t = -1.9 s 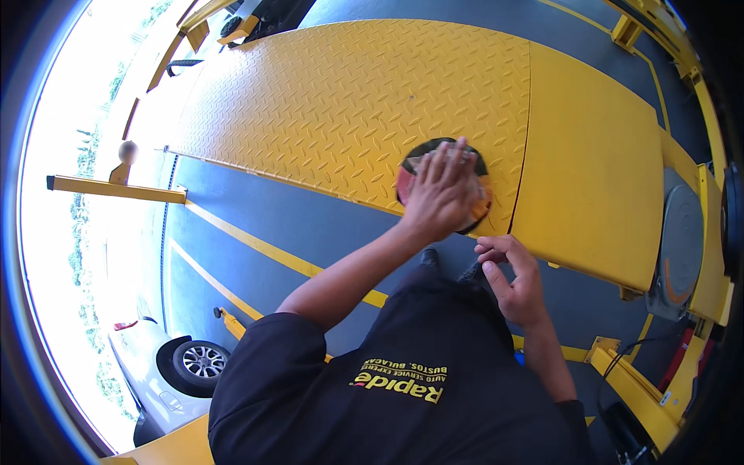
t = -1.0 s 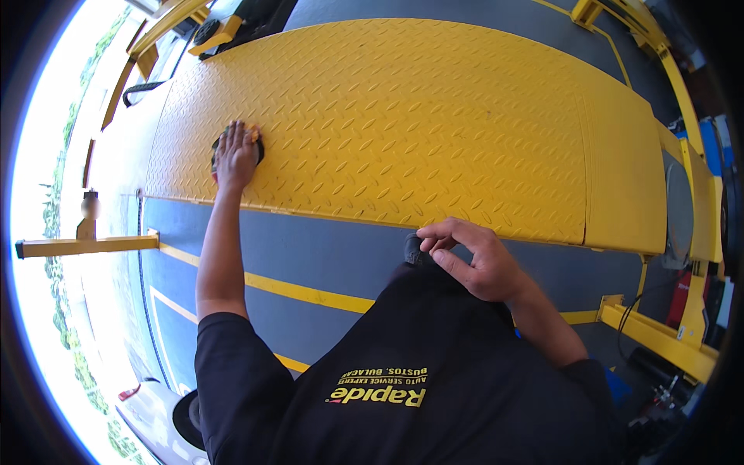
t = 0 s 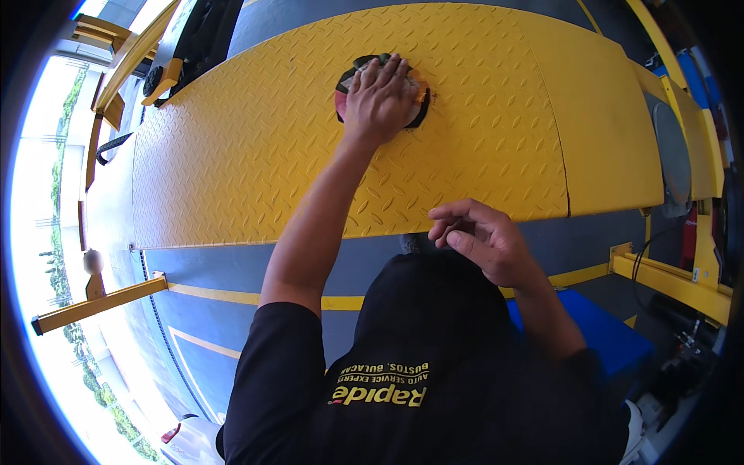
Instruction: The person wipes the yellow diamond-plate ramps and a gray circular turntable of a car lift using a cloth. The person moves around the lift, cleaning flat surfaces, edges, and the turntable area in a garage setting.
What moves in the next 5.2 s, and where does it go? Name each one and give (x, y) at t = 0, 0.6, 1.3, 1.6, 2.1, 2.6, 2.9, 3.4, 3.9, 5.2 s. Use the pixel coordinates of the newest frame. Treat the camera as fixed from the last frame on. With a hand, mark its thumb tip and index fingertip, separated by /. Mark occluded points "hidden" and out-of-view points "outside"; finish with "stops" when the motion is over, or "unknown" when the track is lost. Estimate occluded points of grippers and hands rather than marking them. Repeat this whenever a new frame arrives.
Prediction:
round multicolored cleaning cloth: (382, 94) (328, 96) (533, 81) (390, 63) (346, 89) (341, 61) (346, 54) (342, 45) (504, 43) (459, 11)
left hand: (414, 89)/(401, 60) (358, 90)/(344, 63) (304, 203)/(293, 178) (310, 211)/(294, 191) (287, 212)/(272, 189) (287, 207)/(272, 186) (289, 203)/(272, 184) (286, 203)/(272, 186) (287, 205)/(281, 188) (286, 213)/(283, 200)
right hand: (450, 238)/(432, 217) (474, 204)/(459, 183) (522, 71)/(528, 49) (354, 71)/(369, 31) (316, 89)/(320, 60) (313, 71)/(309, 42) (318, 62)/(314, 34) (314, 52)/(314, 30) (478, 34)/(487, 16) (433, 1)/(449, 18)

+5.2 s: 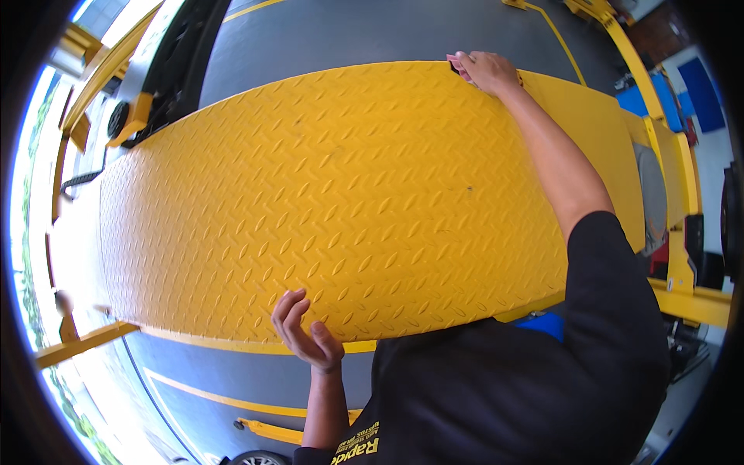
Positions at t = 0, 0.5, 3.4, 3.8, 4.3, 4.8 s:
round multicolored cleaning cloth: (482, 70) (299, 84) (121, 270) (178, 281) (290, 204) (137, 199)
left hand: (318, 321)/(306, 301) (336, 317)/(323, 300) (122, 256)/(111, 242) (196, 284)/(179, 249) (310, 211)/(306, 168) (140, 190)/(133, 171)
right hand: (458, 56)/(468, 74) (259, 87)/(288, 75) (151, 338)/(146, 326) (203, 330)/(199, 315) (259, 298)/(252, 275) (147, 284)/(143, 271)

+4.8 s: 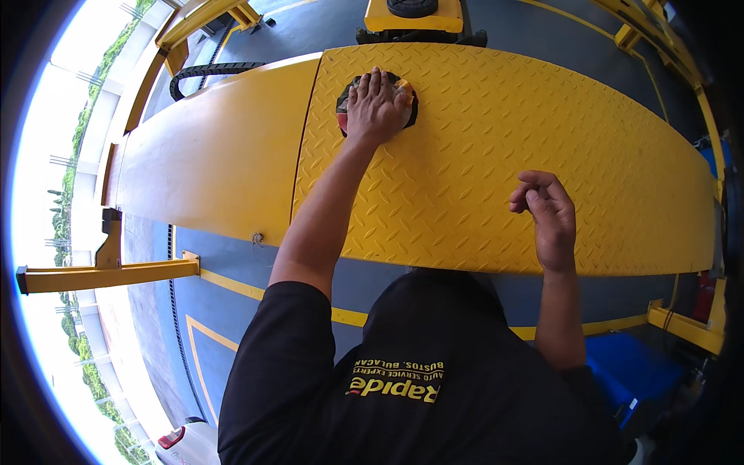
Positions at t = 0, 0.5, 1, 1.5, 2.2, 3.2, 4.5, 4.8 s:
round multicolored cleaning cloth: (377, 105) (369, 117) (376, 127) (400, 133) (375, 100) (360, 122) (412, 118) (408, 139)
left hand: (400, 95)/(378, 72) (384, 99)/(365, 77) (320, 210)/(301, 185) (319, 217)/(306, 191) (327, 216)/(319, 190) (327, 221)/(320, 196) (331, 226)/(324, 202) (328, 227)/(321, 202)
right hand: (534, 195)/(521, 178) (486, 173)/(473, 161) (365, 142)/(369, 107) (392, 138)/(388, 117) (371, 110)/(370, 93) (348, 133)/(345, 102) (395, 133)/(399, 98) (393, 154)/(396, 117)

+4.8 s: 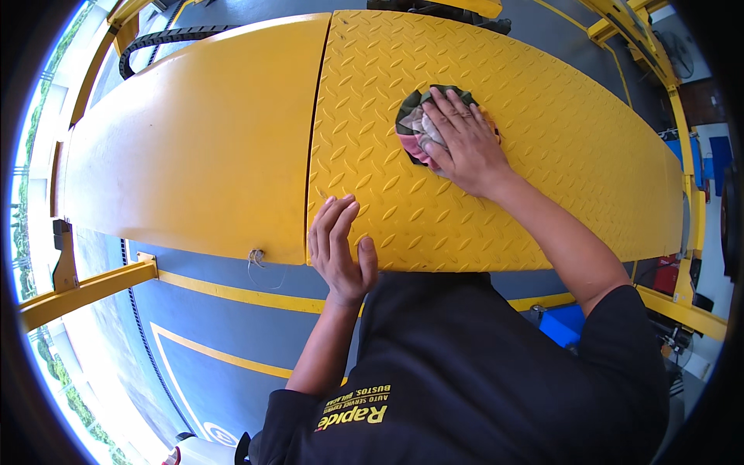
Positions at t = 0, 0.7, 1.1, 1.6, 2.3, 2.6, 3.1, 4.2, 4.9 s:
round multicolored cleaning cloth: (444, 127) (542, 118) (360, 69) (568, 106) (487, 4) (479, 8) (480, 3) outside (495, 9)
right hand: (426, 142)/(428, 99) (530, 121)/(543, 94) (344, 74)/(354, 38) (548, 93)/(561, 81) (471, 2)/outside (464, 13)/outside (463, 7)/outside outside (506, 1)/(508, 13)

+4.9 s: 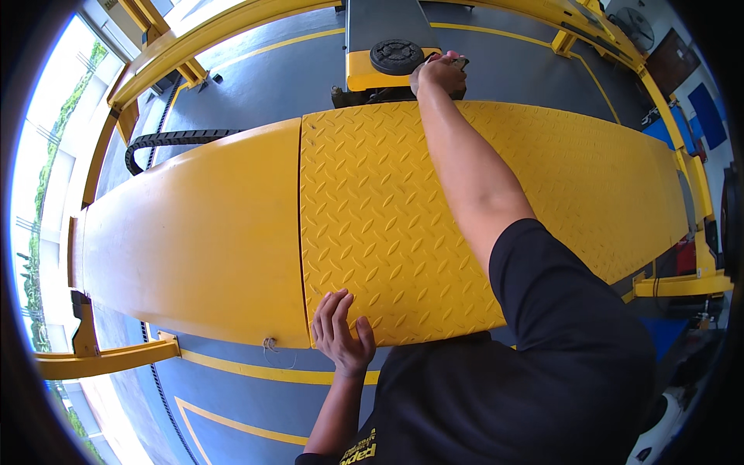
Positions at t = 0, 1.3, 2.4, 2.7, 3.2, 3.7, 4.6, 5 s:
round multicolored cleaning cloth: (442, 73) (342, 124) (346, 52) (353, 24) (410, 40) (353, 7) (379, 9) (399, 34)
left hand: (360, 316)/(350, 296) (318, 98)/(337, 93) (355, 59)/(346, 44) (359, 24)/(360, 18) (397, 49)/(408, 36) (383, 13)/(374, 4) (398, 24)/(398, 25) (406, 60)/(410, 55)
right hand: (449, 61)/(455, 72) (555, 225)/(552, 201) (520, 274)/(524, 251) (524, 282)/(529, 259) (523, 279)/(527, 261) (523, 286)/(525, 271) (527, 289)/(527, 279) (527, 276)/(526, 267)

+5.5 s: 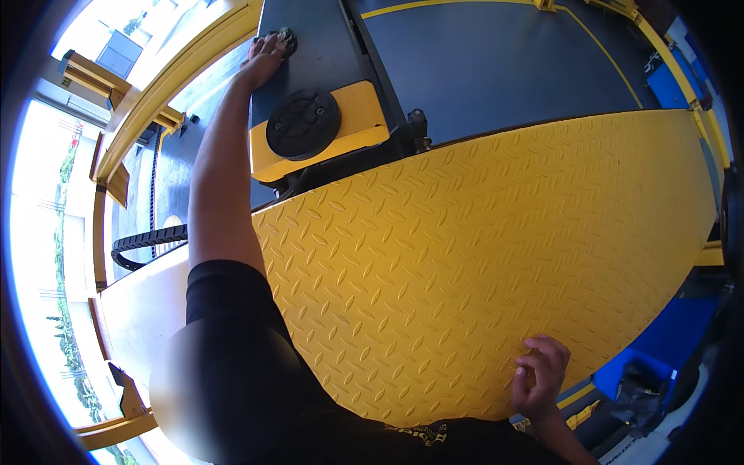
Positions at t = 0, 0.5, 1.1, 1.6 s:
round multicolored cleaning cloth: (274, 45) (268, 69) (301, 248) (512, 364)
left hand: (279, 60)/(283, 45) (270, 68)/(260, 66) (303, 254)/(292, 221) (521, 394)/(532, 359)
right hand: (523, 371)/(523, 365) (522, 363)/(524, 355) (533, 347)/(533, 339) (516, 352)/(509, 334)

